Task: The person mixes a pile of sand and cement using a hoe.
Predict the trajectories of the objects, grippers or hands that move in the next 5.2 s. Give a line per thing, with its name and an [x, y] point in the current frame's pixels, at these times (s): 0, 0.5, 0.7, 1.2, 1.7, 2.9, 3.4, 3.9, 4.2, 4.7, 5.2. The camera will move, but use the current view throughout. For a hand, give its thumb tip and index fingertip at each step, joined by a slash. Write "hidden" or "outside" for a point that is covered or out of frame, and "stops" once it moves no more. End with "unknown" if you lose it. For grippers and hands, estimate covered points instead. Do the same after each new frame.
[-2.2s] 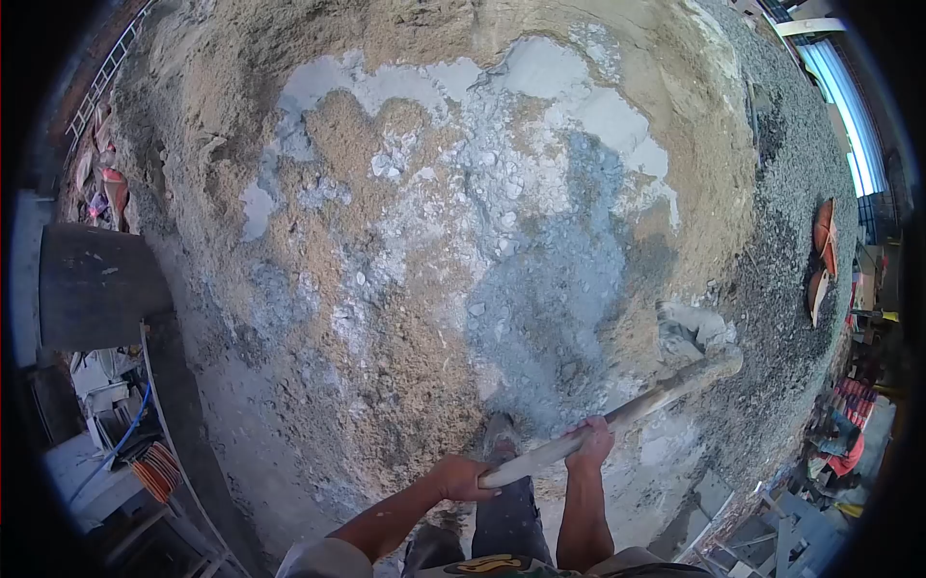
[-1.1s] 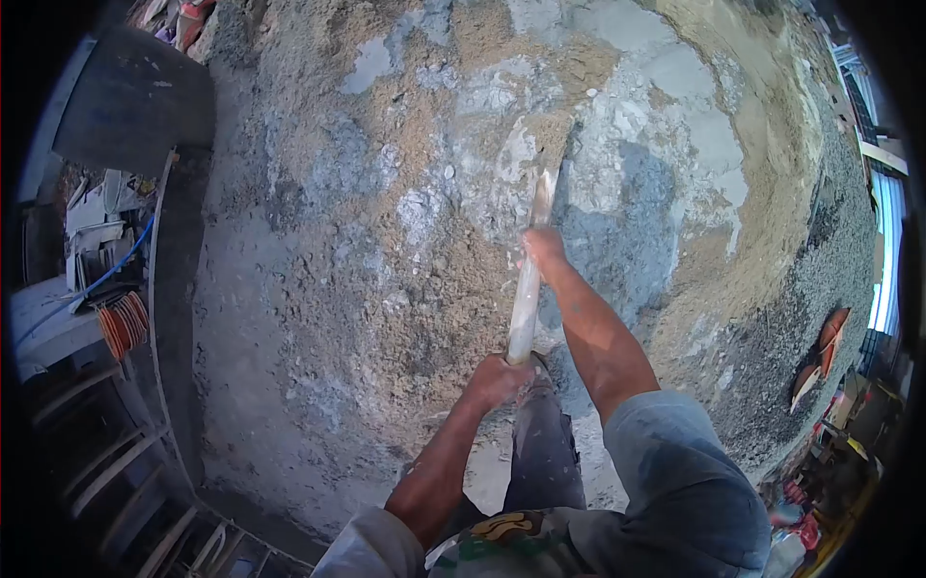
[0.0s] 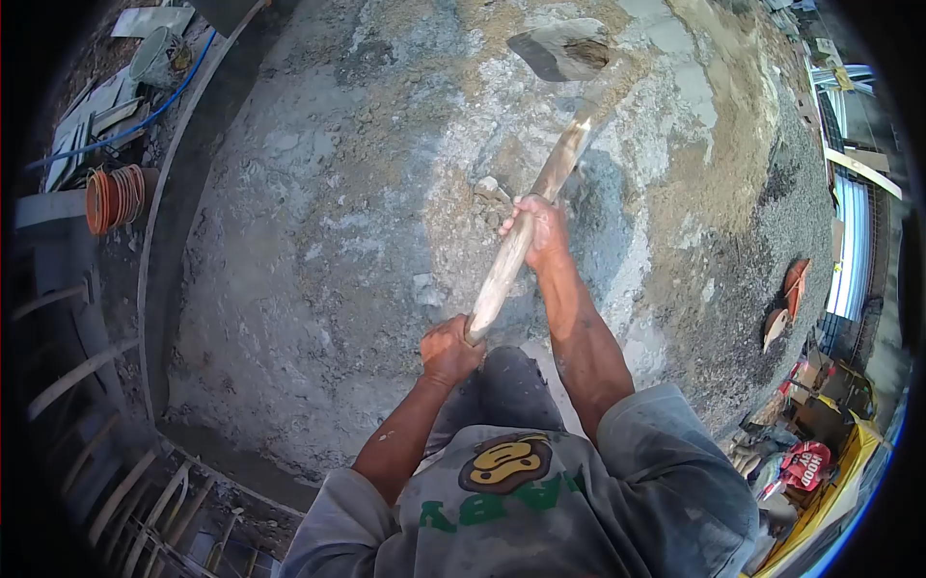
wooden-handled hoe: [546, 188] [590, 364] [609, 443] [444, 409] [432, 482] hidden hidden hidden hidden [414, 480] [385, 478]
left hand: [481, 337]/[469, 324] [476, 457]/[469, 443] [481, 480]/[479, 464] [384, 443]/[375, 434] [374, 483]/[365, 469] [281, 402]/[278, 401] [252, 406]/[248, 404] [267, 417]/[265, 414] [256, 415]/[253, 412] [258, 393]/[258, 393] [201, 345]/[203, 347]
right hand: [521, 202]/[520, 206] [563, 361]/[560, 362] [589, 433]/[587, 433] [429, 407]/[432, 410] [434, 474]/[434, 470] unknown

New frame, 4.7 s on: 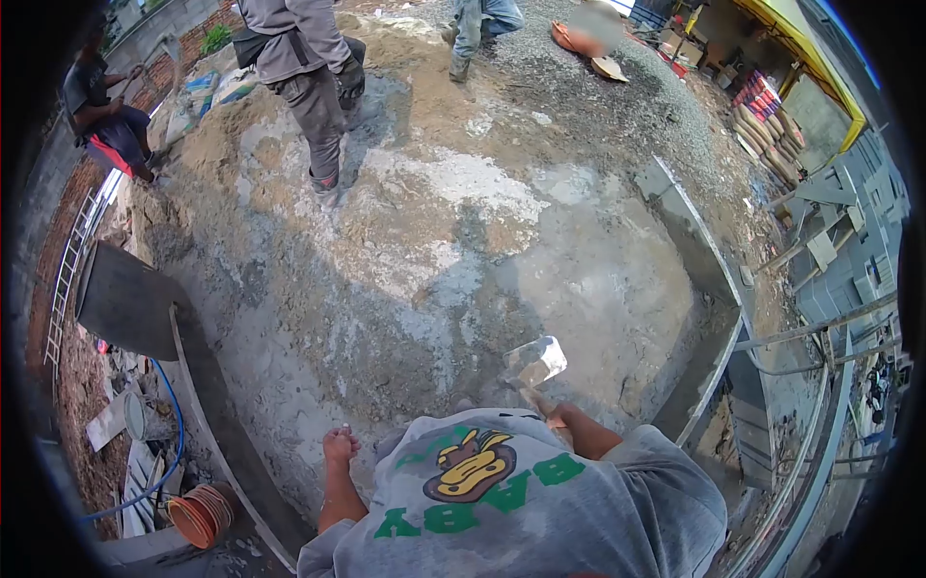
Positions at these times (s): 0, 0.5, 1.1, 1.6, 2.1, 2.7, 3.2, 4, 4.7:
wooden-handled hoe: [535, 383] [514, 404] [417, 414] [333, 347] [179, 244] [156, 170] [234, 244] [209, 222] [259, 271]
left hand: [346, 425]/[350, 431] [295, 452]/[301, 458] [245, 469]/[251, 475] [200, 458]/[206, 463] [149, 330]/[154, 337] [166, 222]/[171, 224] [231, 286]/[235, 294] [215, 255]/[219, 264] [247, 336]/[253, 343]
right hand: [546, 431]/[554, 420] [523, 452]/[533, 439] [446, 459]/[456, 449] [361, 377]/[365, 371] [178, 261]/[185, 261] [150, 150]/[154, 151] [234, 246]/[235, 248] [210, 218]/[212, 220] [240, 269]/[241, 269]

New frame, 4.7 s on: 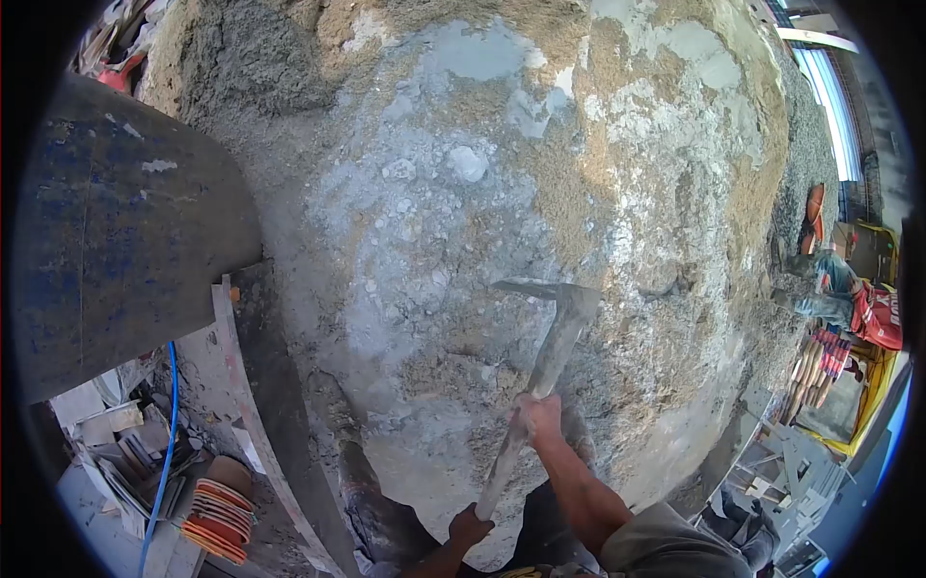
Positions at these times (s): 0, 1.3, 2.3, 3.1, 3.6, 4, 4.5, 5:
wooden-handled hoe: [537, 390] [528, 417] [458, 385] [324, 169] [448, 442] [368, 254] [327, 310] [433, 499]
left hand: [496, 524]/[482, 511] [417, 552]/[403, 536] [456, 541]/[447, 538] [398, 312]/[395, 320] outside/[414, 574] [383, 438]/[370, 421] [410, 474]/[408, 477] outside
right hand: [520, 398]/[520, 396] [517, 406]/[517, 407] [453, 359]/[454, 364] [308, 121]/[318, 125] [444, 426]/[446, 426] [325, 238]/[344, 222] [321, 277]/[334, 274] [438, 477]/[445, 474]

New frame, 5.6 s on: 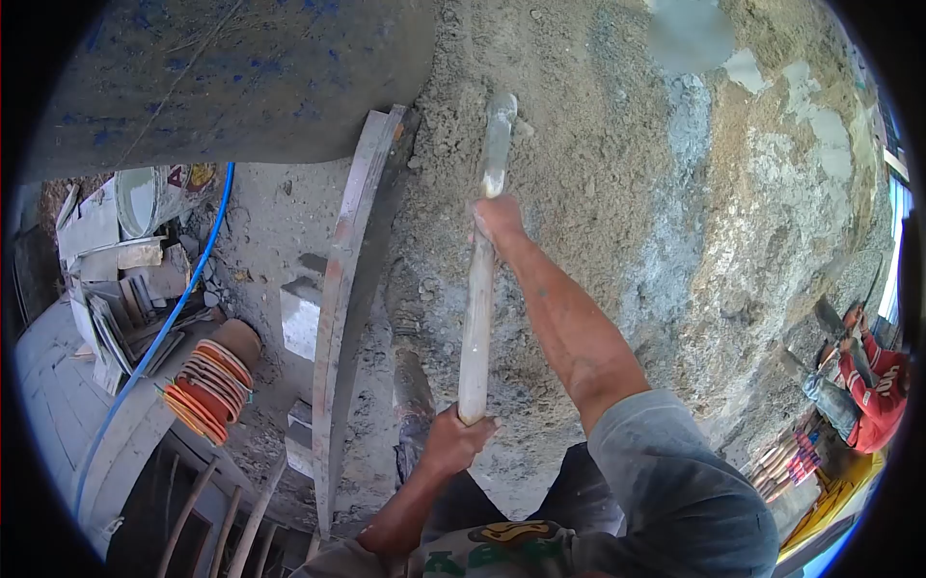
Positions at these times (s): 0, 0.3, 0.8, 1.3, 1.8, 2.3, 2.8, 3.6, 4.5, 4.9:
wooden-handled hoe: [486, 231] [513, 380] [802, 142] [684, 218] [570, 423] [719, 102] [604, 291] [631, 117] [618, 292] [564, 151]
left hand: [498, 421]/[485, 426] [445, 539]/[432, 526] [706, 262]/[693, 236] [673, 368]/[653, 373] [457, 554]/[442, 535] [678, 202]/[660, 190] [574, 459]/[559, 465] [621, 244]/[605, 237] [482, 418]/[476, 396] [571, 321]/[555, 314]
right hand: [473, 203]/[474, 207] [498, 369]/[499, 369] [820, 108]/[816, 112] [669, 185]/[665, 190] [561, 408]/[561, 408] [740, 33]/[735, 36] [588, 271]/[591, 272] [631, 50]/[629, 56] [627, 271]/[626, 266] [547, 117]/[546, 122]

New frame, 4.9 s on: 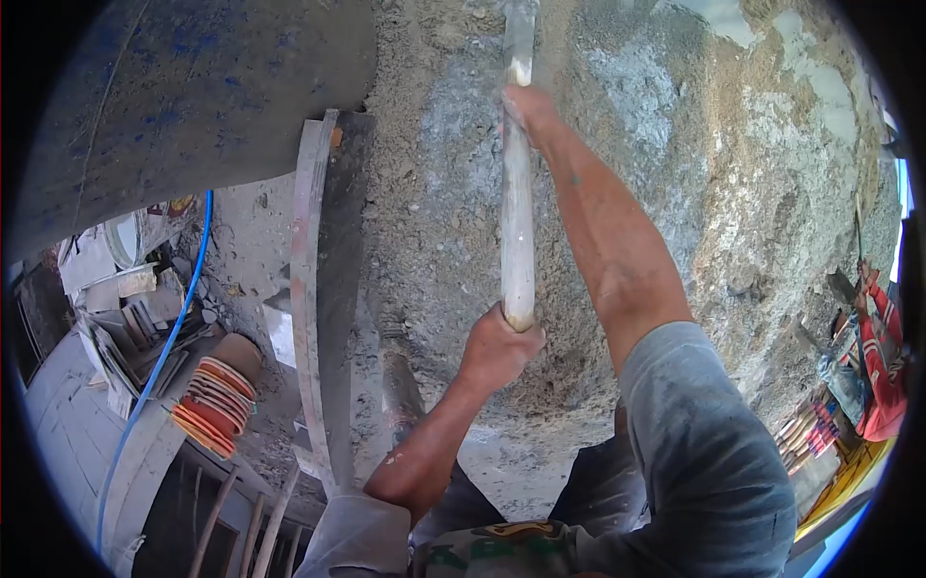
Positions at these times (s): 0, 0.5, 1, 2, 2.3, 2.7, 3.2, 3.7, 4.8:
wooden-handled hoe: [517, 130] [527, 445] [792, 204] [703, 365] [745, 170] [638, 311] [705, 339] [638, 208] [546, 187]
left hand: [537, 327]/[521, 318] outside/[417, 565] [738, 294]/[725, 270] [552, 507]/[539, 478] [705, 279]/[687, 264] [591, 485]/[570, 481] [551, 470]/[540, 443] [590, 377]/[569, 356] [443, 313]/[436, 283]
right hand: [498, 95]/[501, 100] [513, 431]/[512, 431] [813, 154]/[805, 154] [701, 350]/[702, 349] [750, 116]/[746, 119] [624, 285]/[621, 289] [708, 329]/[707, 326] [625, 173]/[620, 179] [569, 137]/[568, 141]

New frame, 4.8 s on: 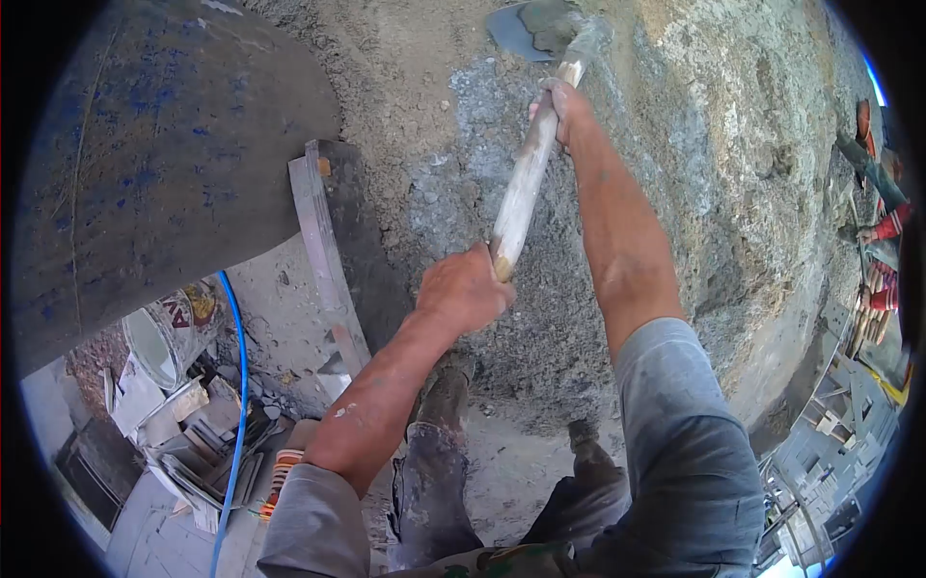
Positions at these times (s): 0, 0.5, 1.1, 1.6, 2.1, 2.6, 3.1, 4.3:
wooden-handled hoe: [546, 127] [608, 387] [742, 455] [608, 488] [703, 510] [685, 547] [658, 538] [673, 568]
left hand: [500, 292]/[480, 266] [588, 541]/[577, 541] [644, 533]/[639, 522] [561, 563]/[553, 551] outside [480, 574]/[475, 574] [642, 563]/[628, 563] [563, 564]/[556, 564]
right hand: [543, 80]/[543, 86] [581, 352]/[576, 350] [752, 452]/[751, 444] [603, 475]/[600, 475] [716, 501]/[714, 501] [679, 552]/[683, 543] [641, 550]/[644, 543] [664, 575]/[663, 574]

